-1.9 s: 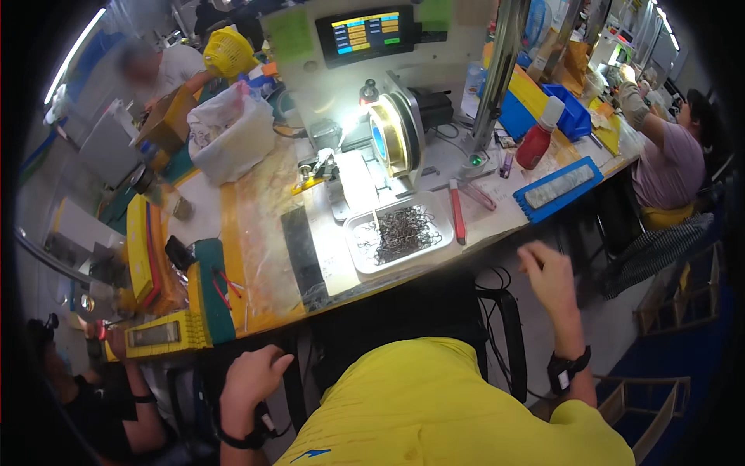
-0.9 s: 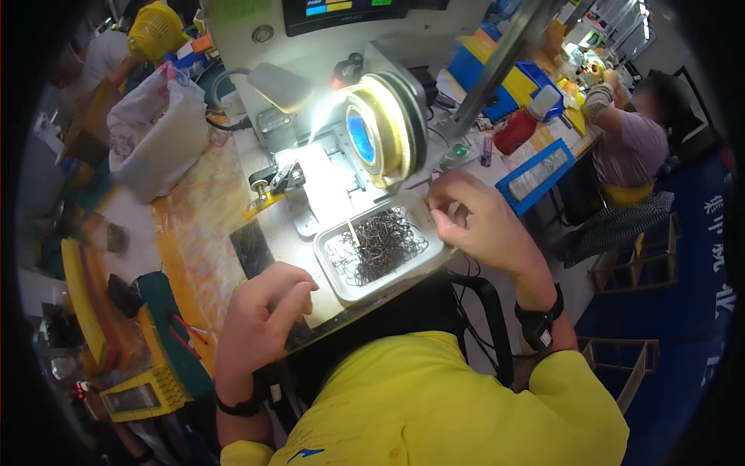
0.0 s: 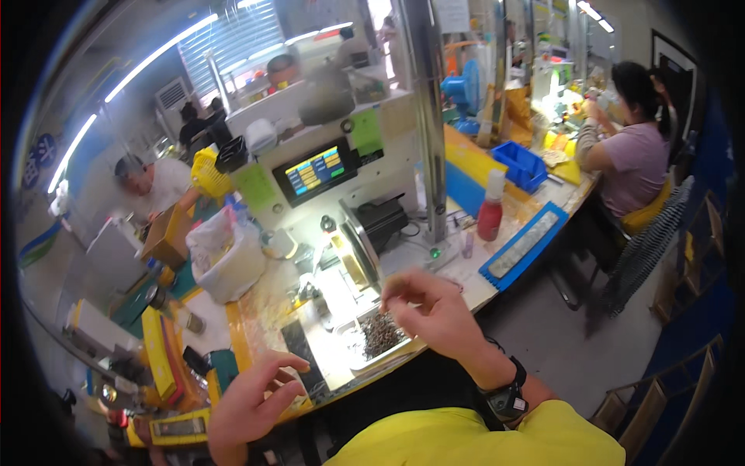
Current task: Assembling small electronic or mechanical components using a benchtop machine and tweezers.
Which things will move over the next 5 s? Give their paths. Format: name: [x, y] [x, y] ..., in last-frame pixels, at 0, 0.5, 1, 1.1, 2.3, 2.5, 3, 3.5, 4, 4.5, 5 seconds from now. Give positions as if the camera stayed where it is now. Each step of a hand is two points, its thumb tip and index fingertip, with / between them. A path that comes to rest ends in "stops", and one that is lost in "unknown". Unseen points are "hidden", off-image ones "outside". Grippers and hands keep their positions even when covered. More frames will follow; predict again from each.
small metal hook: hidden [414, 280] [362, 321] [345, 338] hidden hidden [438, 327] [442, 334] [504, 295] [567, 274] [555, 291]
left hand: [299, 386]/[300, 366] [267, 308]/[275, 283] [297, 354]/[304, 338] [309, 360]/[313, 344] [281, 418]/[270, 414] [282, 465]/[269, 460] outside [290, 446]/[294, 450] [299, 429]/[297, 424] [268, 436]/[274, 435] [303, 443]/[306, 440]
right hand: [395, 308]/[388, 295] [426, 280]/[419, 271] [374, 322]/[366, 313] [353, 335]/[347, 325] [397, 301]/[391, 297] [416, 314]/[412, 309] [442, 321]/[438, 315] [444, 325]/[441, 322] [513, 293]/[507, 290] [577, 275]/[569, 268] [562, 289]/[557, 288]

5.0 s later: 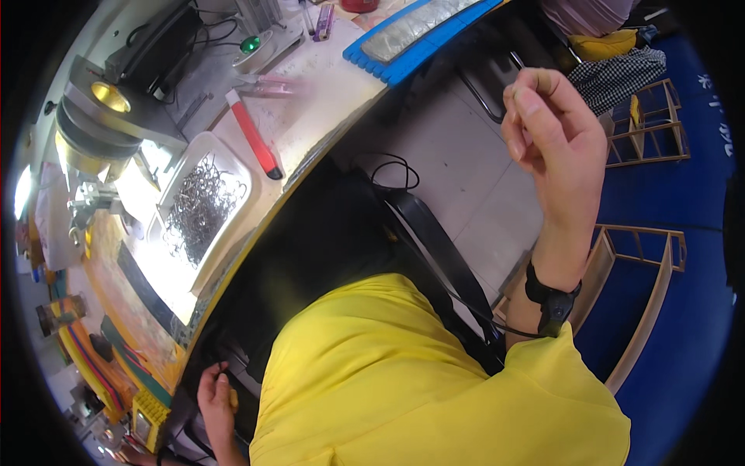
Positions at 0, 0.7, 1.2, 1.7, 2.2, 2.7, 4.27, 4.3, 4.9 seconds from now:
looped black cable: [393, 172] [393, 172] [393, 186] [380, 174] [382, 165] [387, 157] [414, 181] [420, 182] [417, 189]
left hand: [223, 375]/[225, 368] [227, 362]/[229, 357] [210, 354]/[212, 355] [200, 341]/[201, 339] [208, 375]/[214, 369] [213, 350]/[222, 339] [236, 361]/[234, 341] [244, 374]/[242, 353] [253, 413]/[250, 391]
right hand: [528, 90]/[514, 88] [431, 159]/[423, 162] [415, 195]/[410, 201] [392, 169]/[383, 172] [386, 152]/[383, 159] [390, 153]/[391, 161] [444, 151]/[449, 156] [453, 155]/[460, 160] [450, 215]/[447, 221]

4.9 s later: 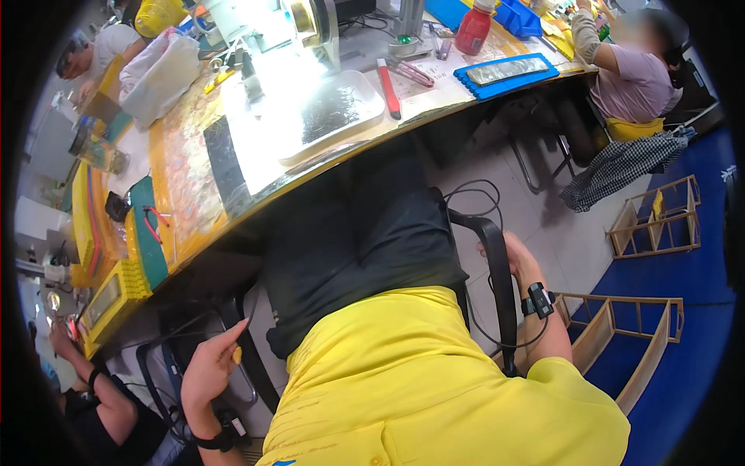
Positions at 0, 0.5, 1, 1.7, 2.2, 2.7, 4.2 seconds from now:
small metal hook: hidden hidden hidden [358, 91] [403, 81] [414, 76] hidden
left hand: [237, 343]/[247, 319] [230, 327]/[231, 297] [91, 168]/[123, 146] [98, 155]/[103, 148] [110, 140]/[118, 132] [119, 135]/[129, 124] [163, 137]/[179, 152]
right hand: [486, 236]/[481, 241] [575, 163]/[570, 165] [574, 54]/[565, 50] [369, 78]/[365, 83] [417, 68]/[409, 69] [427, 65]/[418, 67] [429, 39]/[438, 38]

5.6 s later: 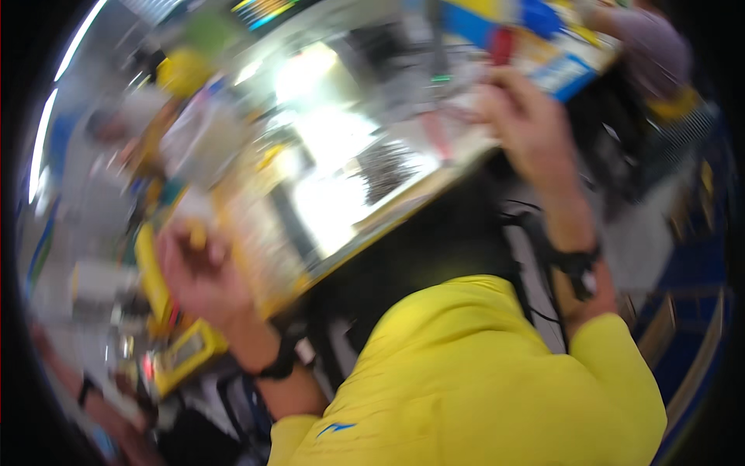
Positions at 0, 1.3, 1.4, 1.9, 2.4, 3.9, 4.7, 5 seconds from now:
left hand: [165, 241]/[182, 231] [130, 277]/[132, 277] [132, 276]/[136, 276] [135, 277]/[138, 276] [316, 201]/[320, 188] [356, 208]/[358, 179] [481, 239]/[459, 225] [428, 237]/[430, 219]
right hand: [486, 91]/[481, 91] [487, 104]/[475, 99] [487, 105]/[474, 100] [484, 104]/[473, 101] [353, 175]/[354, 172] [328, 42]/[341, 29] [363, 35]/[370, 35] [366, 16]/[366, 28]

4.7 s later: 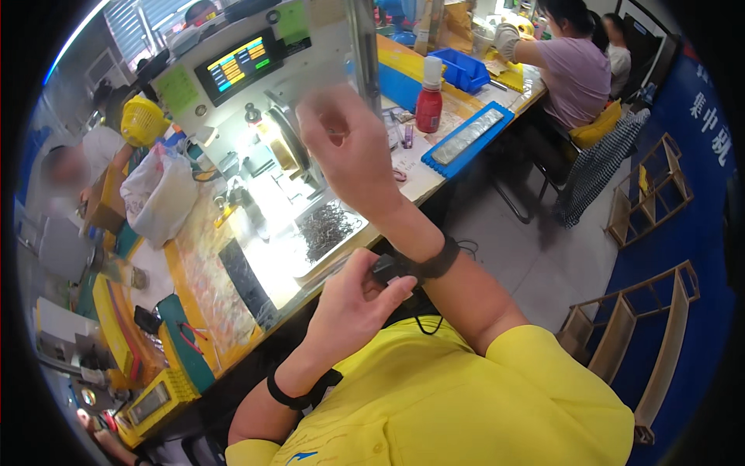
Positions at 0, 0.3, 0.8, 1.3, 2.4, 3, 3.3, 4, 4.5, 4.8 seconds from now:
yellow-handled machine lever: [222, 217] [222, 217] [222, 217] hidden [237, 220] [235, 224] [239, 211] stops
left hand: [409, 281]/[389, 272] [362, 284]/[363, 268] [202, 216]/[204, 210] [245, 176]/[250, 177] [238, 233]/[235, 226] [244, 227]/[246, 223] [202, 206]/[208, 202] [167, 166]/[169, 154] [186, 170]/[192, 158] [153, 185]/[155, 168]
right hand: [304, 112]/[310, 110] [308, 95]/[308, 104] [258, 199]/[255, 200] [261, 190]/[259, 182] [252, 183]/[255, 185] [250, 184]/[251, 187] [258, 203]/[264, 205] [237, 335]/[244, 316] [239, 333]/[248, 310] [237, 345]/[237, 305]

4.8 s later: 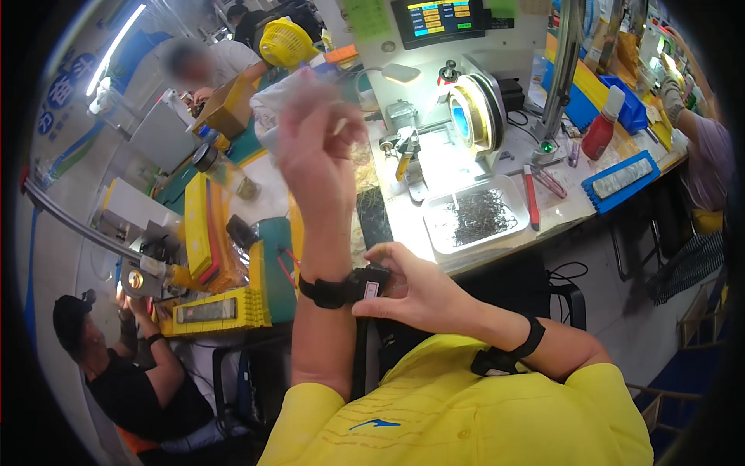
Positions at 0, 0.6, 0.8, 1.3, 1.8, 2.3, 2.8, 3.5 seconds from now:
left hand: [317, 105]/[323, 88] [303, 105]/[317, 92] [295, 116]/[306, 105] [423, 229]/[435, 208] [446, 228]/[458, 218] [459, 239]/[468, 232] [469, 210]/[477, 206] [519, 191]/[524, 181]
right hand: [356, 302]/[366, 259] [367, 315]/[380, 279] [429, 265]/[433, 255] [602, 78]/[600, 78] [592, 56]/[589, 61] [586, 107]/[580, 114] [585, 72]/[584, 70] [505, 205]/[507, 194]

